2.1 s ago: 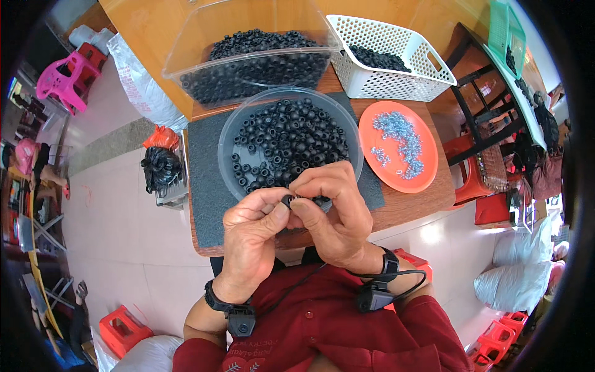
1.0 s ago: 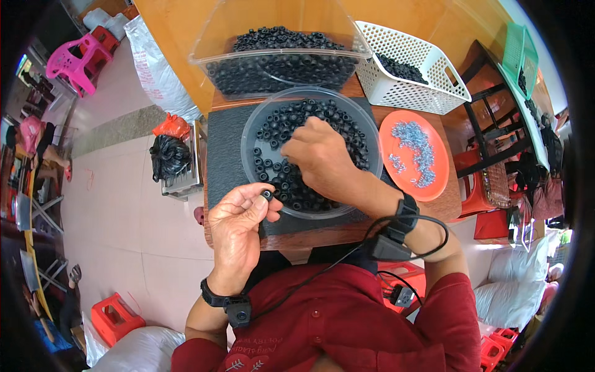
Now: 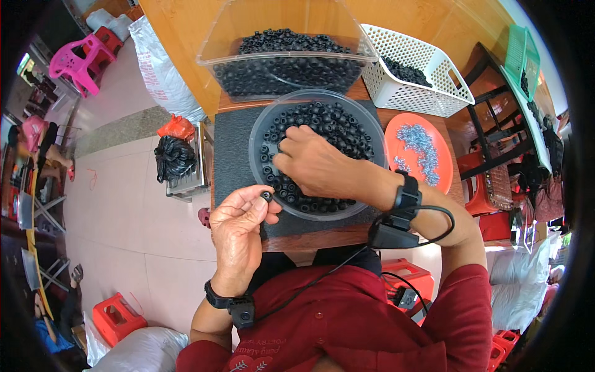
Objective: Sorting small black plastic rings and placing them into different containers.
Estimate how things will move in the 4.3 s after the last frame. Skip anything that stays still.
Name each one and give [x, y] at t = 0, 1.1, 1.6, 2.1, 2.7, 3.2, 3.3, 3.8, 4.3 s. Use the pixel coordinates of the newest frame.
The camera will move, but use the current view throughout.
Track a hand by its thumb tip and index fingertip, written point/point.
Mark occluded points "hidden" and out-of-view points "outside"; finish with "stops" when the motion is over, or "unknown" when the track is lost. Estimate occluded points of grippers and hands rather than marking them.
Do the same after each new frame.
small black plastic ring: hidden [308, 196] [312, 197] [312, 198] [318, 200] [323, 202] [322, 201] [328, 197] [328, 205]
right hand: [294, 174]/[290, 166] [317, 201]/[321, 190] [323, 202]/[326, 190] [325, 202]/[326, 193] [330, 202]/[328, 192] [329, 214]/[332, 193] [324, 215]/[330, 190] [324, 212]/[339, 181] [329, 224]/[337, 194]

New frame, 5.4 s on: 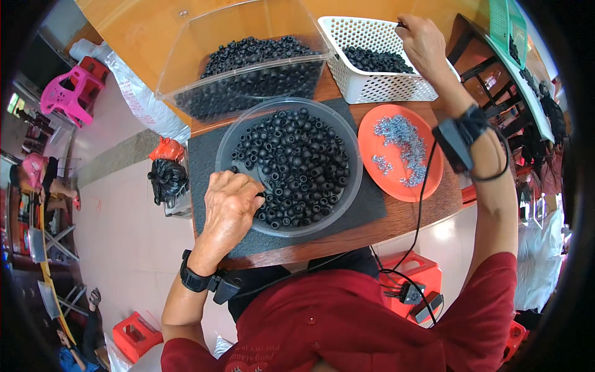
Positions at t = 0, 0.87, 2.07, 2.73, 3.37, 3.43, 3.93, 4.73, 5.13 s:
small black plastic ring: hidden [275, 190] [286, 222] [286, 219] [287, 220] [287, 219] [298, 215] [290, 222] [281, 231]
left hand: [258, 202]/[258, 193] [274, 194]/[276, 183] [285, 227]/[285, 211] [285, 222]/[283, 209] [286, 220]/[286, 211] [286, 219]/[286, 209] [295, 219]/[298, 206] [292, 230]/[291, 213] [284, 238]/[282, 219]
right hand: [396, 28]/[398, 18] [375, 136]/[374, 124] [333, 213]/[324, 201] [398, 179]/[400, 174] [401, 176]/[400, 173] [401, 175]/[401, 169] [321, 215]/[321, 197] [295, 224]/[299, 207] [285, 229]/[289, 225]

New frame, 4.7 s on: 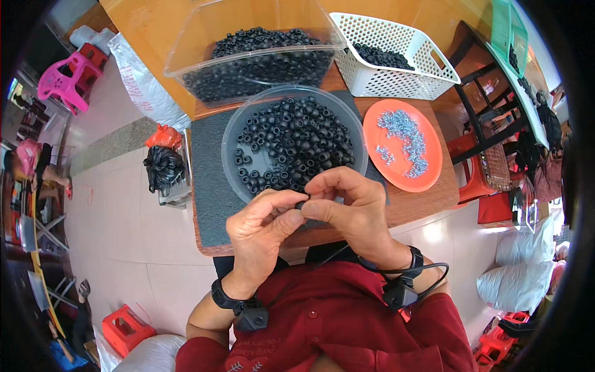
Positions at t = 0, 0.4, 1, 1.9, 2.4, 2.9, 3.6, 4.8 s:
small black plastic ring: [300, 205] [291, 214] [241, 201] [247, 201] [246, 199] [246, 201] [248, 201] [288, 201]
left hand: [302, 213]/[302, 196] [294, 221]/[292, 202] [237, 206]/[241, 194] [242, 204]/[246, 192] [242, 201]/[245, 192] [241, 202]/[245, 194] [244, 202]/[247, 194] [285, 203]/[287, 190]
right hand: [306, 207]/[311, 190] [296, 212]/[299, 208] [288, 160]/[280, 157] [276, 175]/[276, 168] [282, 164]/[278, 158] [280, 167]/[280, 163] [275, 170]/[272, 163] [299, 205]/[297, 194]

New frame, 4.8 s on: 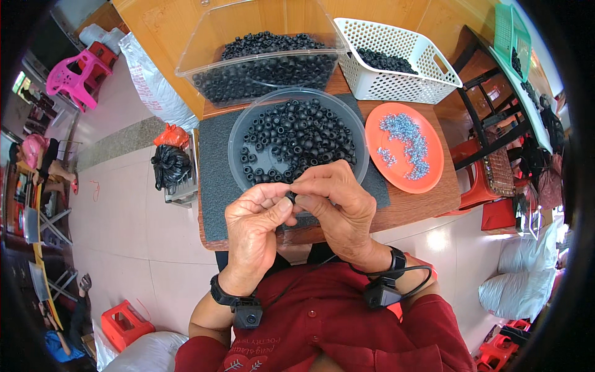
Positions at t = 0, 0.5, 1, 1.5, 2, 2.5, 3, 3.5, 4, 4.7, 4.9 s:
small black plastic ring: [290, 197] [293, 198] [296, 198] [304, 202] [304, 200] [304, 197] [306, 203] [379, 135] [397, 39] hidden hidden
left hand: [288, 199]/[290, 187] [290, 200]/[290, 188] [292, 200]/[292, 187] [298, 202]/[299, 195] [290, 194]/[295, 190] [293, 198]/[308, 202] [299, 202]/[310, 204] [245, 176]/[246, 169] [268, 175]/[270, 166] [266, 180]/[269, 174] [271, 179]/[271, 173]
right hand: [300, 201]/[299, 189] [304, 199]/[304, 190] [306, 200]/[305, 191] [308, 206]/[307, 195] [293, 214]/[297, 181] [304, 212]/[308, 179] [310, 217]/[309, 191] [371, 145]/[380, 129] [390, 44]/[393, 36] [382, 53]/[384, 40] [384, 89]/[385, 73]

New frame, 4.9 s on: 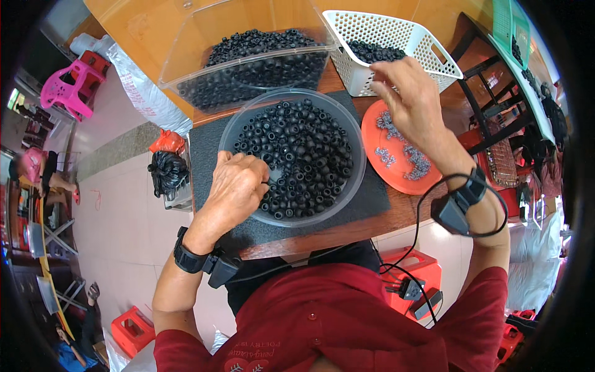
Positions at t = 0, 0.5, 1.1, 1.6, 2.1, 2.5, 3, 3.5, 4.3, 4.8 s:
small black plastic ring: hidden [263, 195] [280, 206] stops
left hand: [263, 187]/[263, 181] [260, 196]/[259, 180] [276, 208]/[280, 195] [280, 208]/[286, 200] [277, 209]/[279, 201] stops
right hand: [379, 86]/[378, 69] [324, 190]/[323, 175] [295, 225]/[290, 207] [333, 209]/[328, 195] [395, 163]/[398, 157] [413, 166]/[412, 158] [408, 176]/[406, 167] [394, 172]/[396, 164] [391, 171]/[392, 169] [392, 171]/[393, 174]

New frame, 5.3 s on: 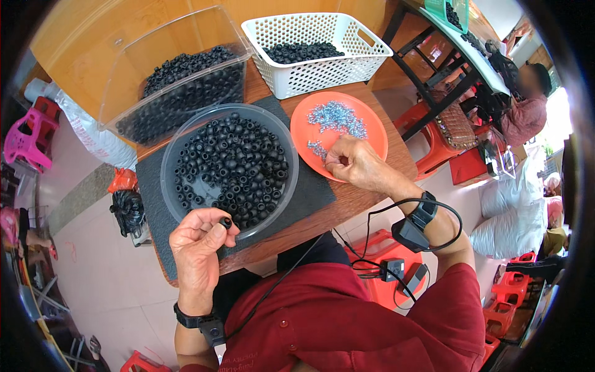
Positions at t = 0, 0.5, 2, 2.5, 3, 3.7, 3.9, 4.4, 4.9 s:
small black plastic ring: [225, 222] hidden [225, 224] [196, 232] [195, 231] [201, 210] [206, 211] [212, 218] [226, 220]
small black plastic insert: hidden hidden hidden hidden hidden [206, 226] [211, 228] [220, 216] [231, 218]
right hand: [331, 166]/[337, 167] [332, 166]/[333, 166] [232, 224]/[244, 225] [218, 189]/[218, 187] [214, 195]/[215, 189] [218, 226]/[209, 218] [220, 231]/[210, 220] [232, 221]/[226, 212] [237, 214]/[232, 209]

